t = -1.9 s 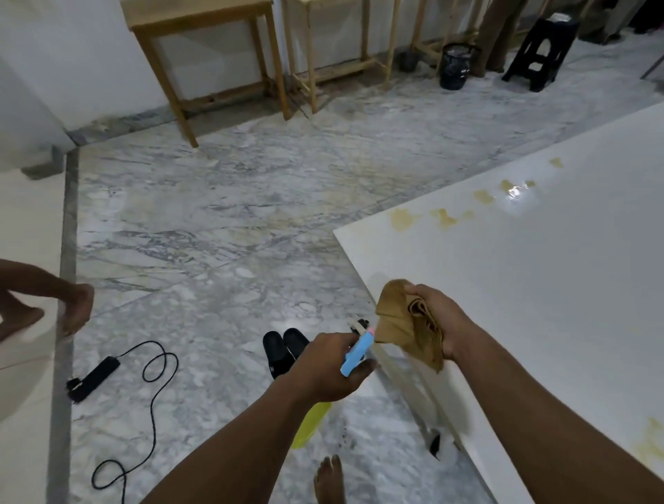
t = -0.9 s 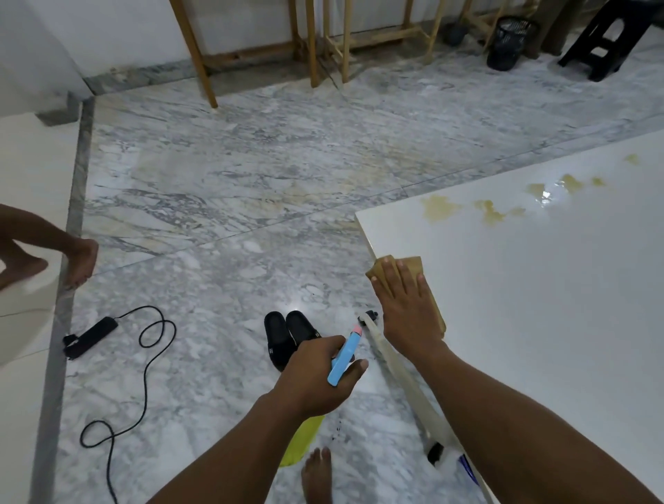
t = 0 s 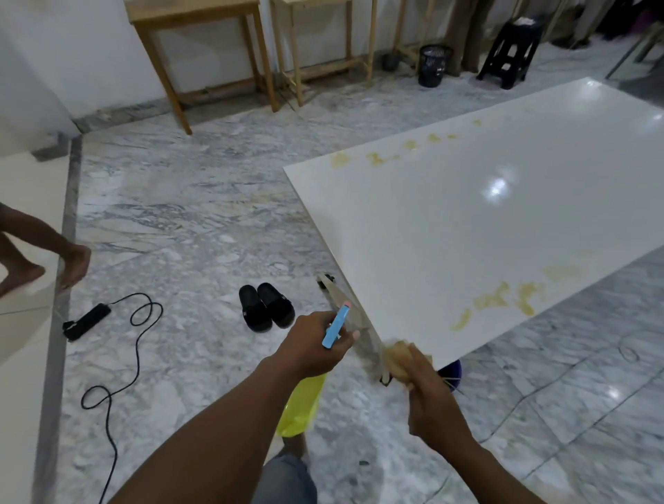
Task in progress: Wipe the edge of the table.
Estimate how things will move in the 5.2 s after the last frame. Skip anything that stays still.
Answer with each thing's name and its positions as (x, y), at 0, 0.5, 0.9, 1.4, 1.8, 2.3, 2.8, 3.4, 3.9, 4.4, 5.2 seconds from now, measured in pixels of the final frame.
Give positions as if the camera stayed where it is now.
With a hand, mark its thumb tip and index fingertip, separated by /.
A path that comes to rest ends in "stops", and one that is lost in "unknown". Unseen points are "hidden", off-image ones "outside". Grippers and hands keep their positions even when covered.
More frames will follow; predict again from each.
yellow spray bottle with blue nozzle: (308, 389) (270, 260) (249, 202) (258, 206) (289, 241) (340, 291) (362, 307) (516, 388) (656, 439) (646, 413) outside
folded brown cloth: (400, 362) (342, 225) (306, 147) (311, 180) (342, 233) (425, 249) (414, 238) (459, 284) (540, 300) (438, 326) (481, 317)
left hand: (359, 331)/(338, 342) (312, 221)/(295, 229) (279, 172)/(270, 179) (289, 177)/(279, 185) (320, 204)/(309, 209) (372, 241)/(357, 252) (388, 257)/(372, 267) (488, 315)/(483, 330) (583, 359)/(596, 384) (566, 359)/(576, 382) (590, 326)/(600, 343)
right hand: (415, 387)/(395, 352) (343, 204)/(333, 214) (312, 157)/(308, 143) (310, 193)/(301, 185) (341, 242)/(330, 237) (441, 229)/(418, 236) (421, 208)/(398, 226) (446, 255)/(439, 284) (519, 279)/(524, 296) (453, 339)/(415, 340) (499, 331)/(470, 336)

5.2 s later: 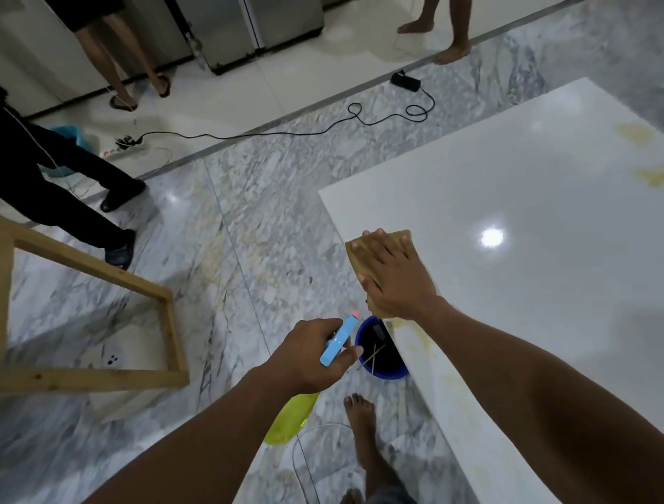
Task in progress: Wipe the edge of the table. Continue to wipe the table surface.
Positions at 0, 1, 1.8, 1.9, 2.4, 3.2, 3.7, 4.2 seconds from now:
yellow spray bottle with blue nozzle: (300, 402) outside outside outside hidden hidden hidden hidden
folded brown cloth: (382, 262) (506, 471) outside outside outside hidden hidden hidden
left hand: (359, 345)/(341, 351) outside outside outside outside unknown
right hand: (366, 276)/(360, 246) (486, 486)/(478, 433) outside outside outside unknown

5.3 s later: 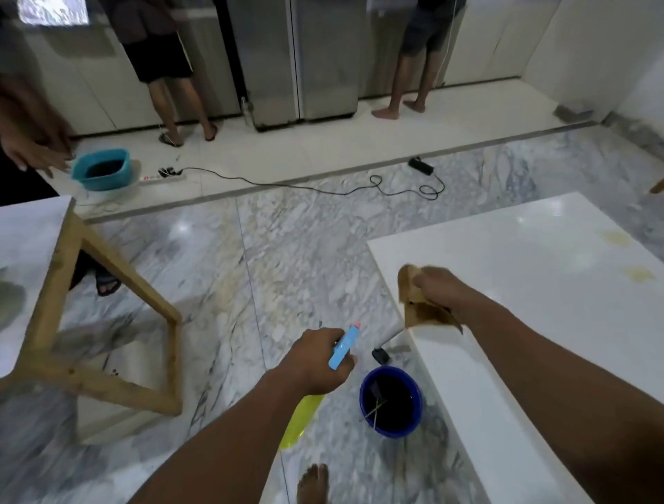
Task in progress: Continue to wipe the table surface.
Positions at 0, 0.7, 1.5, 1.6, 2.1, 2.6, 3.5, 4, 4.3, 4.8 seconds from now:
yellow spray bottle with blue nozzle: (307, 405) (304, 365) outside outside outside hidden hidden hidden hidden hidden
folded brown cloth: (422, 301) (390, 276) outside outside outside outside hidden hidden hidden outside
left hand: (353, 355)/(339, 361) (344, 328)/(334, 332) outside outside outside unknown
right hand: (415, 273)/(413, 282) (389, 315)/(378, 280) outside outside outside unknown

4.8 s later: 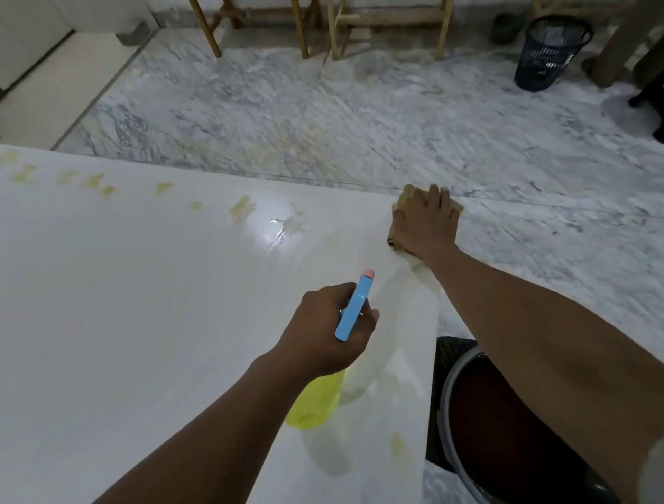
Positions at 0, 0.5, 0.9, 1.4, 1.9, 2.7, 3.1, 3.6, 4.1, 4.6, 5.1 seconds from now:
yellow spray bottle with blue nozzle: (322, 385) (310, 410) outside outside outside outside outside outside outside outside outside
folded brown cloth: (420, 216) (417, 241) (403, 359) outside outside (410, 413) (410, 321) (391, 499) outside outside (467, 351)
left hand: (372, 306)/(359, 314) (363, 329)/(351, 336) (328, 459)/(315, 460) outside outside outside outside outside outside outside outside
right hand: (399, 208)/(419, 196) (397, 246)/(412, 221) (379, 367)/(400, 328) outside outside (409, 387)/(402, 396) (394, 336)/(399, 309) outside/(381, 485) outside outside (471, 319)/(461, 314)

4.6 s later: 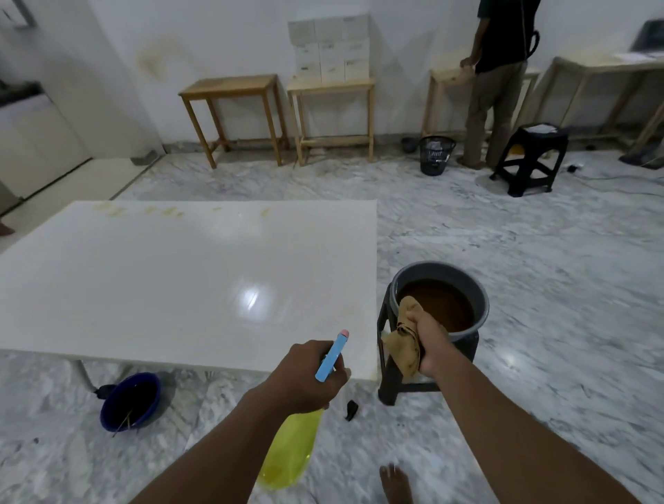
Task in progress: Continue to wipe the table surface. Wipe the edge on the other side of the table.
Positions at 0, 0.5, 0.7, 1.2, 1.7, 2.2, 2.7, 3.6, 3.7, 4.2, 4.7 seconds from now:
yellow spray bottle with blue nozzle: (298, 425) (337, 272) (344, 237) (344, 234) (325, 297) (273, 461) (228, 502) outside outside outside (326, 424)
folded brown cloth: (405, 338) (388, 235) (374, 207) (367, 209) (365, 273) (366, 379) (348, 413) (373, 375) (372, 383) (393, 416) (406, 334)
left hand: (343, 367)/(333, 371) (362, 242)/(356, 246) (366, 211)/(361, 214) (363, 211)/(359, 213) (348, 264)/(343, 267) (311, 396)/(304, 403) (269, 419)/(263, 424) (307, 430)/(300, 434) (306, 437)/(298, 441) (318, 433)/(310, 435) (353, 360)/(341, 364)
right hand: (406, 311)/(401, 322) (386, 218)/(384, 224) (373, 201)/(374, 197) (366, 209)/(369, 204) (363, 274)/(368, 264) (368, 400)/(366, 376) (347, 390)/(342, 401) (383, 402)/(374, 377) (383, 410)/(374, 386) (384, 395)/(365, 410) (426, 283)/(385, 314)

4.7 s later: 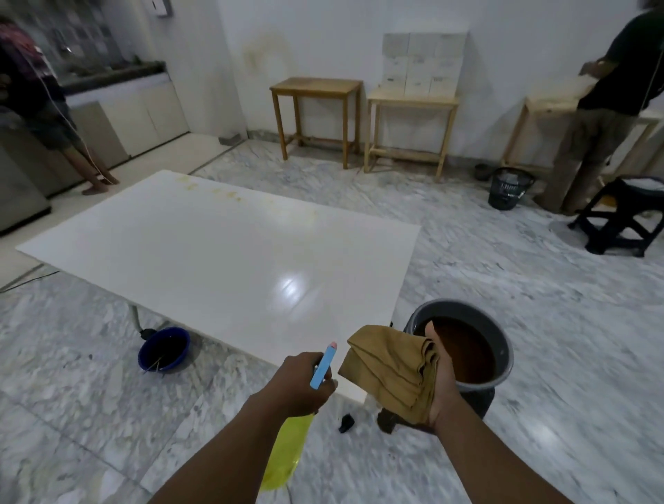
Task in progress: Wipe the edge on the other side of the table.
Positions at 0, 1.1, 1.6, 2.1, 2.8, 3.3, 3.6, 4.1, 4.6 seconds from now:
yellow spray bottle with blue nozzle: (293, 428) (183, 425) (201, 386) (366, 368) (528, 312) (564, 256) (579, 229) (527, 210) (461, 180)
folded brown cloth: (392, 370) (271, 342) (286, 347) (462, 337) (634, 283) (654, 235) (651, 194) (577, 177) (481, 150)
left hand: (334, 378)/(323, 378) (212, 367)/(203, 373) (236, 341)/(230, 342) (409, 327)/(399, 326) (571, 283)/(558, 280) (592, 232)/(586, 231) (597, 204)/(591, 204) (534, 187)/(526, 190) (459, 158)/(453, 163)
right hand: (426, 326)/(377, 345) (271, 312)/(258, 331) (292, 320)/(278, 333) (481, 305)/(452, 312) (654, 255)/(620, 259) outside/(640, 217) (655, 171)/(635, 182) (576, 158)/(561, 170) (478, 134)/(466, 147)

